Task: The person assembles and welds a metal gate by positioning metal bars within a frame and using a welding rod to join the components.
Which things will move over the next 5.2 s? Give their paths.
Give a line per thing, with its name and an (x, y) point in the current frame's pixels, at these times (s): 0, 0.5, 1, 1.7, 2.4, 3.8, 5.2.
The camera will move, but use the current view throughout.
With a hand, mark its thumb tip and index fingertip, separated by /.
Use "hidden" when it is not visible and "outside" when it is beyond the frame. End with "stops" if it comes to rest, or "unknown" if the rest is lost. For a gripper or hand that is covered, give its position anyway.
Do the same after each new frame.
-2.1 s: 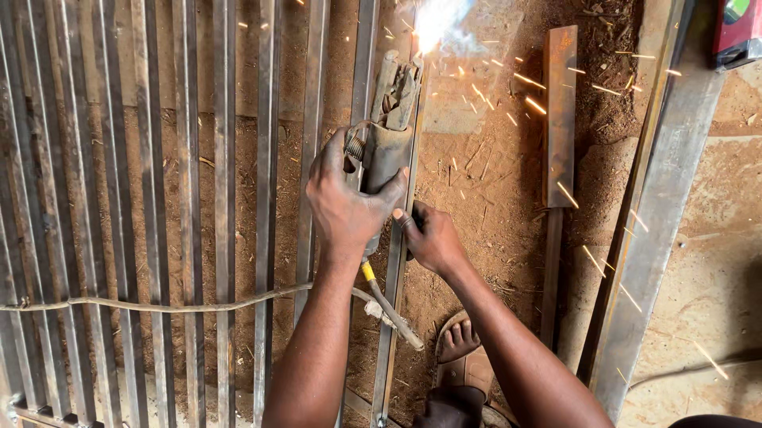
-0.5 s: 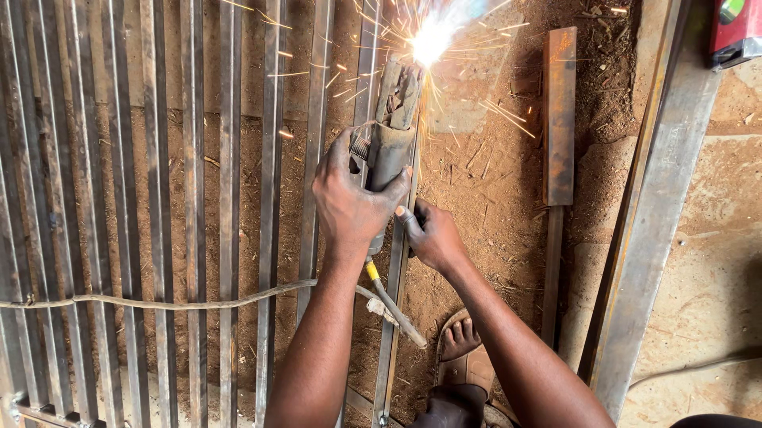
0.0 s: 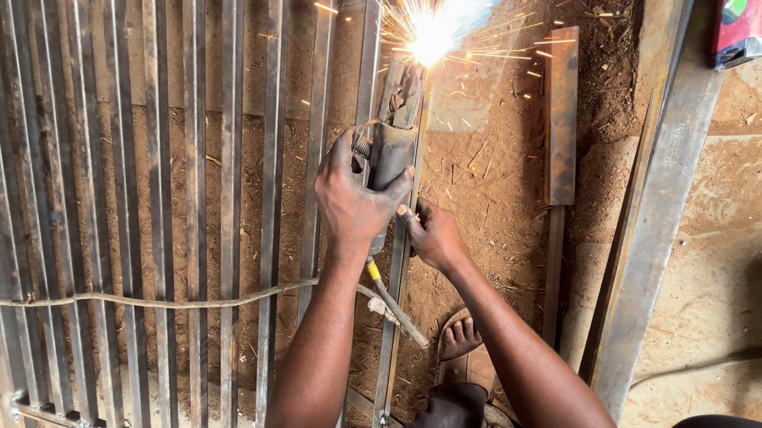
grey welding electrode holder with rod and cable: (394, 146) (386, 144) outside outside (280, 16) outside hidden
left hand: (405, 172)/(361, 127) (403, 163)/(351, 125) (423, 11)/outside (404, 2)/outside (314, 30)/outside outside unknown
right hand: (400, 209)/(414, 222) (402, 208)/(411, 225) (417, 223)/(406, 214) (406, 216)/(408, 215) outside outside outside

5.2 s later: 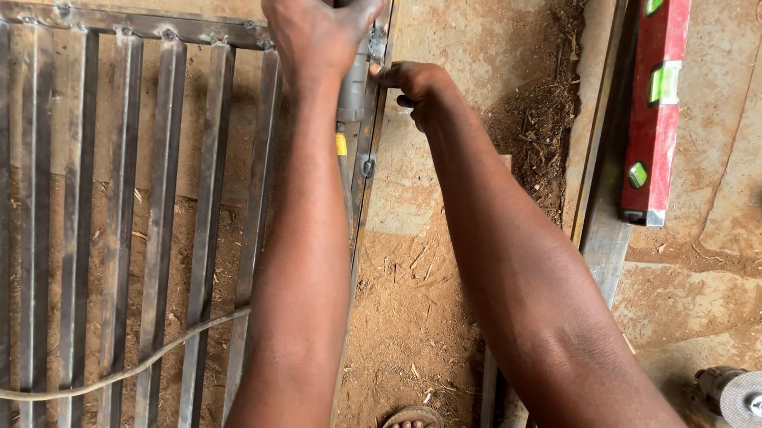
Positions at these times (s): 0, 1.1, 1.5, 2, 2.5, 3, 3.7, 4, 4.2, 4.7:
grey welding electrode holder with rod and cable: hidden (366, 6) (368, 4) (366, 7) (369, 10) (368, 13) (270, 191) (281, 351) (296, 357) (320, 333)
right hand: (371, 76)/(378, 76) (375, 79)/(380, 77) (374, 77)/(377, 74) (375, 77)/(379, 72) (375, 77)/(377, 74) (377, 74)/(381, 72) (386, 81)/(405, 77) (361, 282)/(372, 266) (344, 305)/(359, 280) (352, 304)/(361, 282)

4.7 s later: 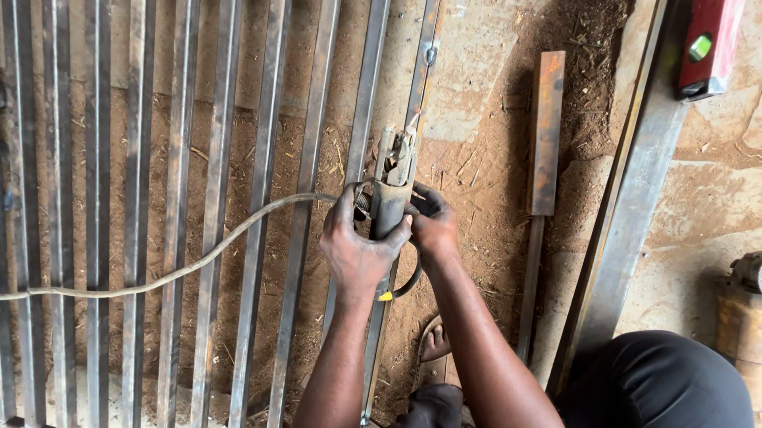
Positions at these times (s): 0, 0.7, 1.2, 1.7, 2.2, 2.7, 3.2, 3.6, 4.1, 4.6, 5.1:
grey welding electrode holder with rod and cable: (391, 202) (392, 203) (393, 205) (392, 205) (392, 204) (372, 231) (413, 308) (670, 423) (555, 364) (462, 300) (457, 290)
left hand: (405, 220)/(355, 186) (405, 219)/(354, 185) (406, 221)/(357, 185) (407, 223)/(360, 188) (408, 222)/(365, 186) (390, 246)/(349, 215) (363, 375)/(343, 332) (378, 291)/(352, 269) (389, 265)/(374, 250) (401, 272)/(379, 253) (385, 265)/(377, 257)
right hand: (404, 203)/(410, 185) (404, 203)/(409, 184) (403, 203)/(408, 183) (404, 203)/(409, 184) (404, 205)/(408, 187) (477, 216)/(480, 206) (449, 308)/(437, 308) (642, 393)/(650, 325) (493, 395)/(532, 340) (433, 324)/(464, 289) (429, 309)/(459, 277)

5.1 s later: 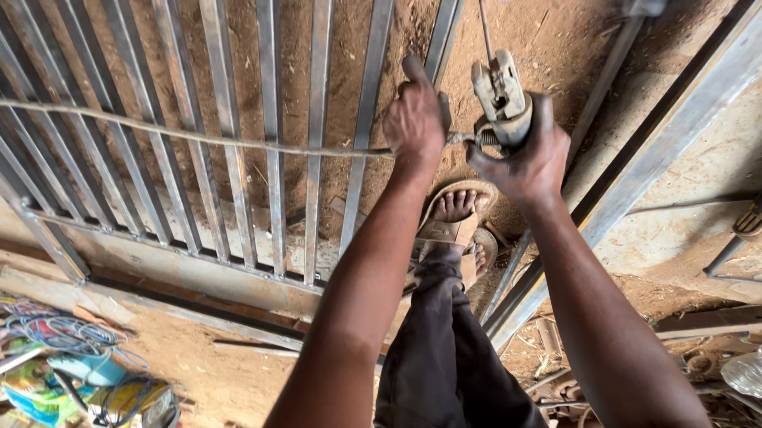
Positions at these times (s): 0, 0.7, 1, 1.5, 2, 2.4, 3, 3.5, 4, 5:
grey welding electrode holder with rod and cable: (507, 112) (496, 110) (487, 98) (484, 103) (482, 101) (481, 99) (481, 98) (479, 99) (524, 124) (464, 224)
left hand: (418, 82)/(409, 72) (420, 78)/(410, 72) (422, 81)/(414, 79) (431, 91)/(415, 68) (430, 91)/(414, 71) (431, 93)/(420, 77) (429, 91)/(419, 80) (433, 98)/(429, 95) (436, 115)/(409, 84) (411, 172)/(393, 166)
right hand: (469, 133)/(513, 96) (463, 143)/(506, 96) (457, 133)/(499, 86) (452, 132)/(492, 91) (451, 135)/(491, 95) (449, 133)/(488, 92) (448, 132)/(484, 91) (444, 136)/(483, 93) (468, 147)/(519, 105) (438, 240)/(466, 218)

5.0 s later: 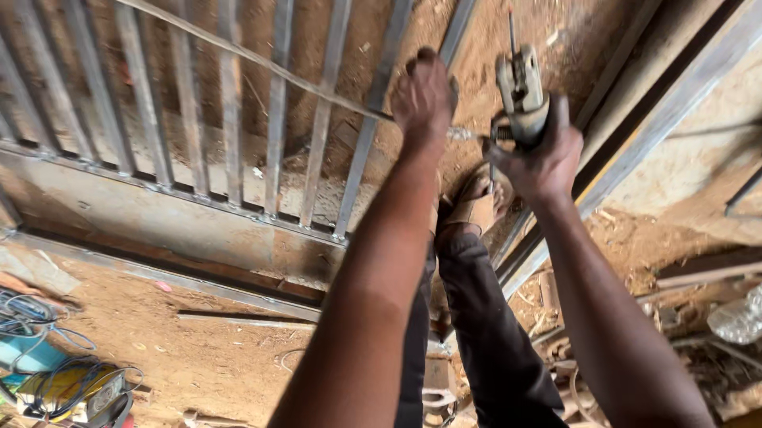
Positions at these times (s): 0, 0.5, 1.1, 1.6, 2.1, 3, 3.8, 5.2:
grey welding electrode holder with rod and cable: (525, 109) (504, 78) (503, 70) (502, 71) (502, 71) (502, 73) (498, 66) (459, 201)
left hand: (446, 71)/(424, 65) (431, 60)/(427, 56) (443, 70)/(430, 62) (452, 75)/(430, 65) (450, 75)/(430, 62) (452, 76)/(429, 62) (443, 68)/(432, 65) (454, 312)/(436, 294)
right hand: (489, 133)/(530, 100) (478, 114)/(517, 66) (475, 102)/(515, 62) (474, 105)/(517, 69) (473, 104)/(513, 60) (473, 107)/(516, 65) (474, 107)/(513, 57) (436, 232)/(475, 188)

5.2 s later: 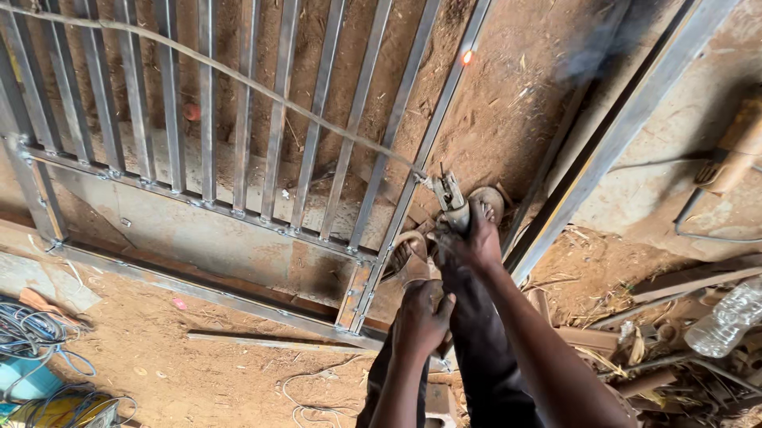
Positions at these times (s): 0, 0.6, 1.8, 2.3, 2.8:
grey welding electrode holder with rod and cable: (455, 209) (437, 202) (442, 180) (441, 180) (451, 227)
left hand: (453, 296)/(438, 285) (438, 306)/(435, 299) (480, 327)/(471, 315) (474, 322)/(467, 311) (453, 315)/(455, 313)
right hand: (437, 235)/(467, 200) (432, 223)/(450, 191) (434, 194)/(452, 180) (433, 193)/(450, 175) (443, 249)/(448, 226)

